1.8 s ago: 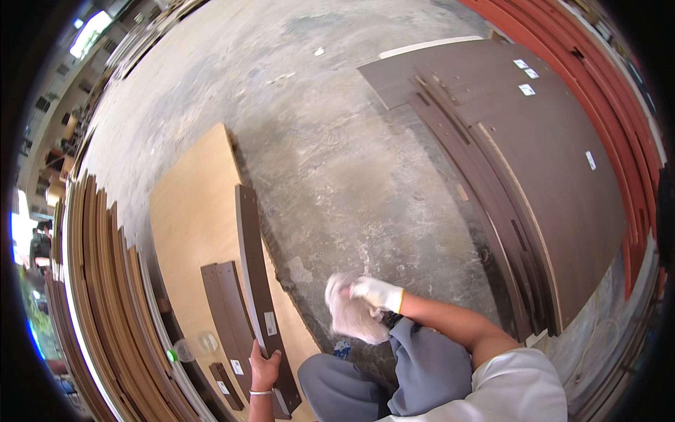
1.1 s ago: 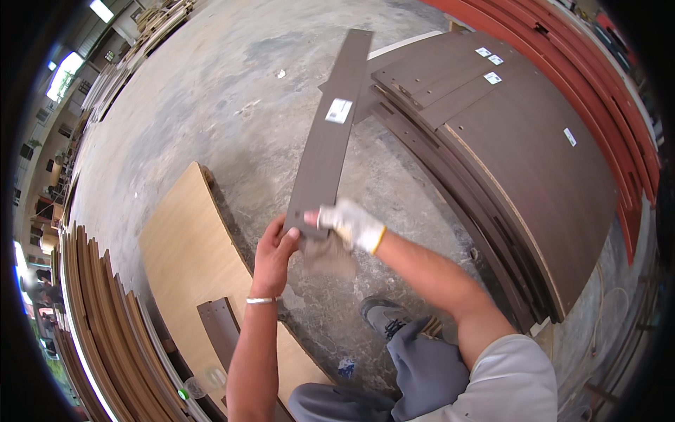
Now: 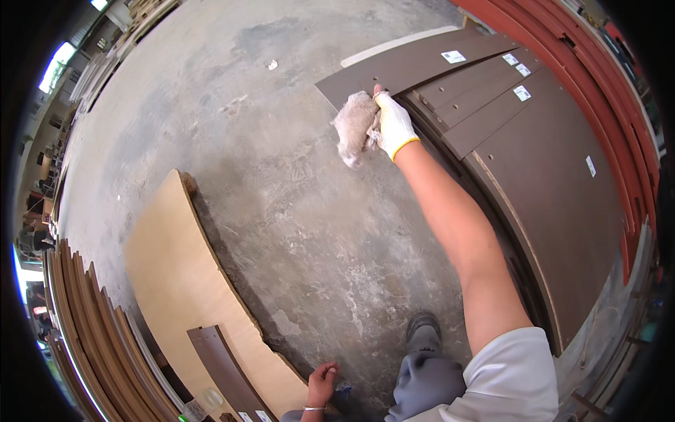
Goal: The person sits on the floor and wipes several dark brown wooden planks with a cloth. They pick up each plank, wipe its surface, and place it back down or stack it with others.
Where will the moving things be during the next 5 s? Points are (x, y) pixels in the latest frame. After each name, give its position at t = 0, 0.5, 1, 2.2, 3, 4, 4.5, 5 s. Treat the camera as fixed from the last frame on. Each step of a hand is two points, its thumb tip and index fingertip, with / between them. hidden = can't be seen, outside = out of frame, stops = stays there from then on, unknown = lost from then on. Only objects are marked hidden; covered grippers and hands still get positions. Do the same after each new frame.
pinkish-white cloth: (354, 127) (472, 127) (444, 66) (429, 89) (456, 74) (388, 120) (533, 67) (516, 81)
left hand: (334, 370)/(335, 364) (338, 328)/(340, 320) (490, 146)/(475, 114) (492, 141)/(477, 114) (491, 134)/(468, 105) (482, 137)/(463, 103) (472, 134)/(467, 113) (469, 191)/(468, 173)
right hand: (374, 91)/(368, 97) (496, 135)/(482, 111) (468, 83)/(466, 66) (447, 101)/(442, 84) (477, 84)/(478, 76) (405, 130)/(398, 123) (537, 73)/(536, 69) (521, 87)/(525, 84)

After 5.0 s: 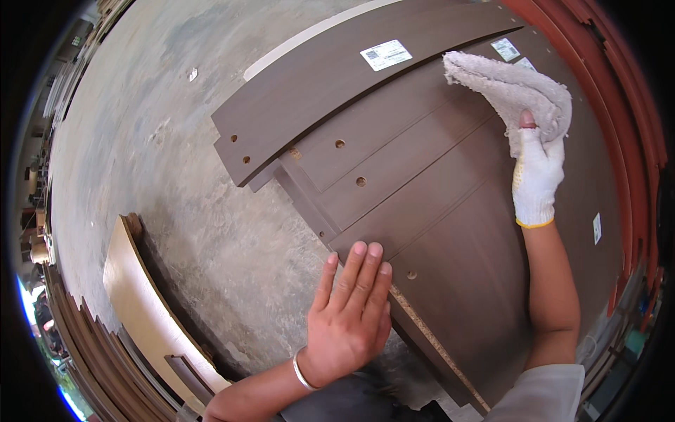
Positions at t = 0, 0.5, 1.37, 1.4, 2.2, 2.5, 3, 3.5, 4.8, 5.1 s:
pinkish-white cloth: (517, 93) (515, 93) (518, 90) (518, 89) (514, 89) (512, 89) (533, 90) (552, 88) (586, 226) (589, 226)
narrow plain dark brown plank: (448, 181) (450, 174) (444, 182) (444, 182) (444, 182) (444, 182) (450, 176) (431, 200) (369, 329) (382, 321)
left hand: (379, 305)/(384, 278) (383, 307)/(388, 273) (327, 196)/(304, 179) (327, 187)/(301, 167) (321, 152)/(308, 156) (296, 151)/(302, 154) (346, 246)/(331, 239) (290, 288)/(280, 284) (240, 379)/(245, 373) (248, 374)/(251, 371)
right hand: (525, 111)/(532, 98) (527, 112)/(532, 95) (532, 112)/(537, 94) (532, 112)/(536, 95) (526, 112)/(530, 95) (524, 112)/(527, 92) (545, 111)/(545, 97) (564, 109)/(563, 103) (596, 238)/(595, 225) (598, 233)/(596, 219)

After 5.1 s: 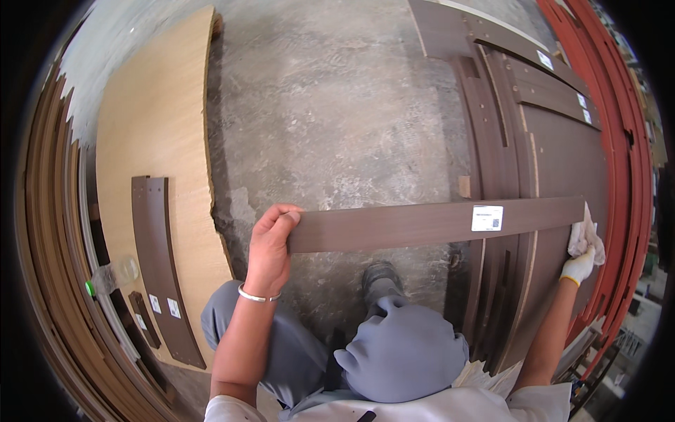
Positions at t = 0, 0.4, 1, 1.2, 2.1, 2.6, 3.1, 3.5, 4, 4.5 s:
pinkish-white cloth: (585, 238) (588, 238) (471, 190) (449, 183) (245, 193) (281, 179) (252, 202) (228, 210) (231, 197) (200, 179)
narrow plain dark brown plank: (448, 223) (456, 222) (399, 214) (376, 211) (202, 252) (200, 247) (200, 247) (200, 247) (200, 247) (201, 239)
clear plastic bottle with green cap: (114, 275) (114, 275) (114, 275) (114, 275) (114, 275) (114, 275) (142, 236) (134, 252) (111, 252) (109, 257)
left hand: (294, 213)/(300, 211) (302, 207)/(307, 213) (289, 210)/(302, 201) (244, 196)/(259, 195) (222, 294)/(198, 281) (145, 271)/(130, 285) (151, 239)/(137, 225) (143, 240)/(145, 235) (125, 245)/(113, 249) (209, 265)/(181, 251)
right hand: (592, 243)/(590, 237) (596, 246)/(594, 238) (504, 210)/(506, 183) (460, 209)/(446, 191) (243, 184)/(244, 173) (302, 172)/(291, 161) (273, 190)/(259, 186) (242, 188)/(220, 190) (257, 166)/(233, 172) (210, 210)/(200, 185)

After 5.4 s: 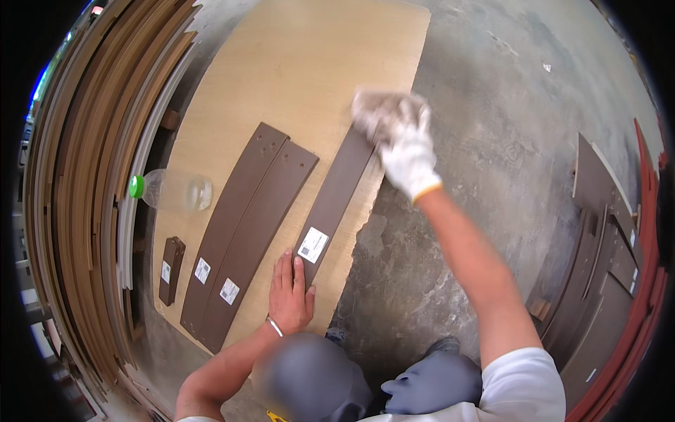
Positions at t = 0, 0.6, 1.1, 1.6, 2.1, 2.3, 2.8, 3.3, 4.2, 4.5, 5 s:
pinkish-white cloth: (386, 114) (370, 129) (333, 210) (367, 132) (341, 185) (382, 95) (350, 168) (296, 350) (301, 342) (304, 307) (317, 277)
narrow plain dark brown plank: (314, 237) (311, 238) (314, 241) (315, 241) (315, 238) (319, 237) (310, 249) (320, 251) (321, 252) (323, 240) (321, 225)
left hand: (310, 290)/(296, 258) (307, 287)/(296, 255) (313, 289)/(299, 256) (312, 290)/(298, 255) (313, 283)/(299, 252) (315, 281)/(301, 250) (301, 272)/(302, 247) (310, 261)/(327, 230) (311, 254)/(329, 226) (309, 254)/(328, 225) (300, 256)/(321, 231)
right hand: (375, 138)/(379, 111) (367, 151)/(369, 123) (346, 235)/(329, 212) (374, 159)/(372, 128) (355, 212)/(344, 185) (379, 125)/(387, 95) (361, 196)/(355, 161) (323, 356)/(300, 354) (318, 354)/(304, 349) (318, 332)/(299, 325) (335, 304)/(318, 294)

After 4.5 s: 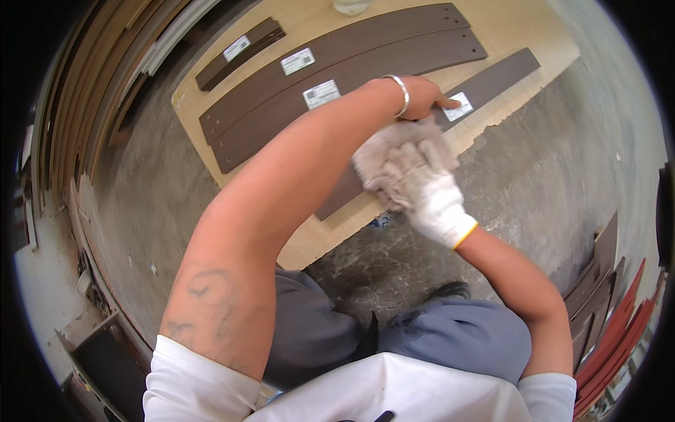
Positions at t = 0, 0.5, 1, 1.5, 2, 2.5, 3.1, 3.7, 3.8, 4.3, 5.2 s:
pinkish-white cloth: (399, 158) (428, 139) (477, 99) (475, 113) (400, 190) (421, 156) (506, 83) (510, 89) (499, 91) (487, 100) (508, 78)
narrow plain dark brown plank: (443, 116) (451, 103) (435, 117) (383, 162) (402, 158) (381, 171) (392, 166) (395, 167) stops
left hand: (424, 117)/(458, 107) (413, 115)/(444, 108) (429, 135)/(432, 106) (371, 189)/(386, 145) (372, 206)/(386, 156) (367, 204)/(372, 169) (362, 204)/(381, 155) (366, 204)/(385, 156) stops
right hand: (394, 195)/(377, 176) (427, 176)/(416, 156) (466, 127)/(465, 103) (485, 145)/(491, 124) (391, 222)/(389, 188) (409, 192)/(407, 173) (496, 107)/(507, 84) (493, 111)/(509, 92) (492, 114)/(508, 96) (474, 126)/(495, 104) (494, 94)/(509, 80)

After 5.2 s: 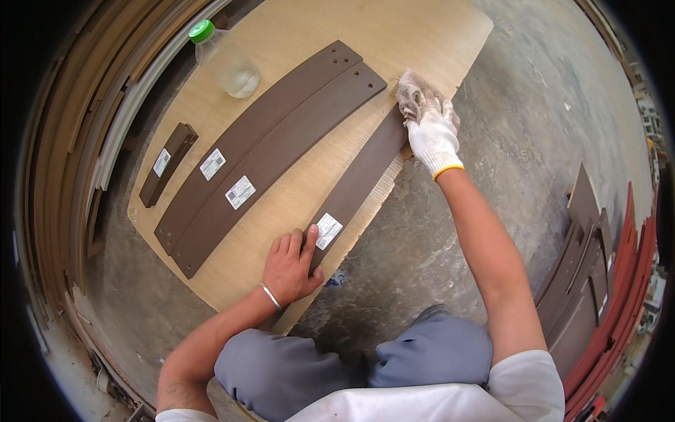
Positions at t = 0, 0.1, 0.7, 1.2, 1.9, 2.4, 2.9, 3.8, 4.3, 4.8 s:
pinkish-white cloth: (417, 95) (412, 103) (400, 109) (486, 142) (529, 305) (545, 301) (536, 309) (522, 310) (524, 310) (532, 314)
narrow plain dark brown plank: (328, 227) (326, 227) (321, 219) (405, 171) (583, 290) (582, 304) (593, 312) stops
left hand: (316, 268)/(312, 225) (314, 268)/(310, 225) (303, 261)/(297, 222) (293, 207)/(304, 160) (579, 293)/(593, 287) (580, 309)/(587, 305) (568, 294)/(583, 281) (585, 261)/(573, 275) (584, 258)/(573, 271) (572, 286)/(581, 278)
right hand: (406, 119)/(419, 95) (398, 131)/(411, 104) (386, 124)/(395, 102) (500, 158)/(486, 150) (530, 320)/(520, 310) (545, 318)/(531, 310) (537, 323)/(523, 319) (522, 329)/(513, 322) (524, 328)/(516, 321) (534, 330)/(524, 324)

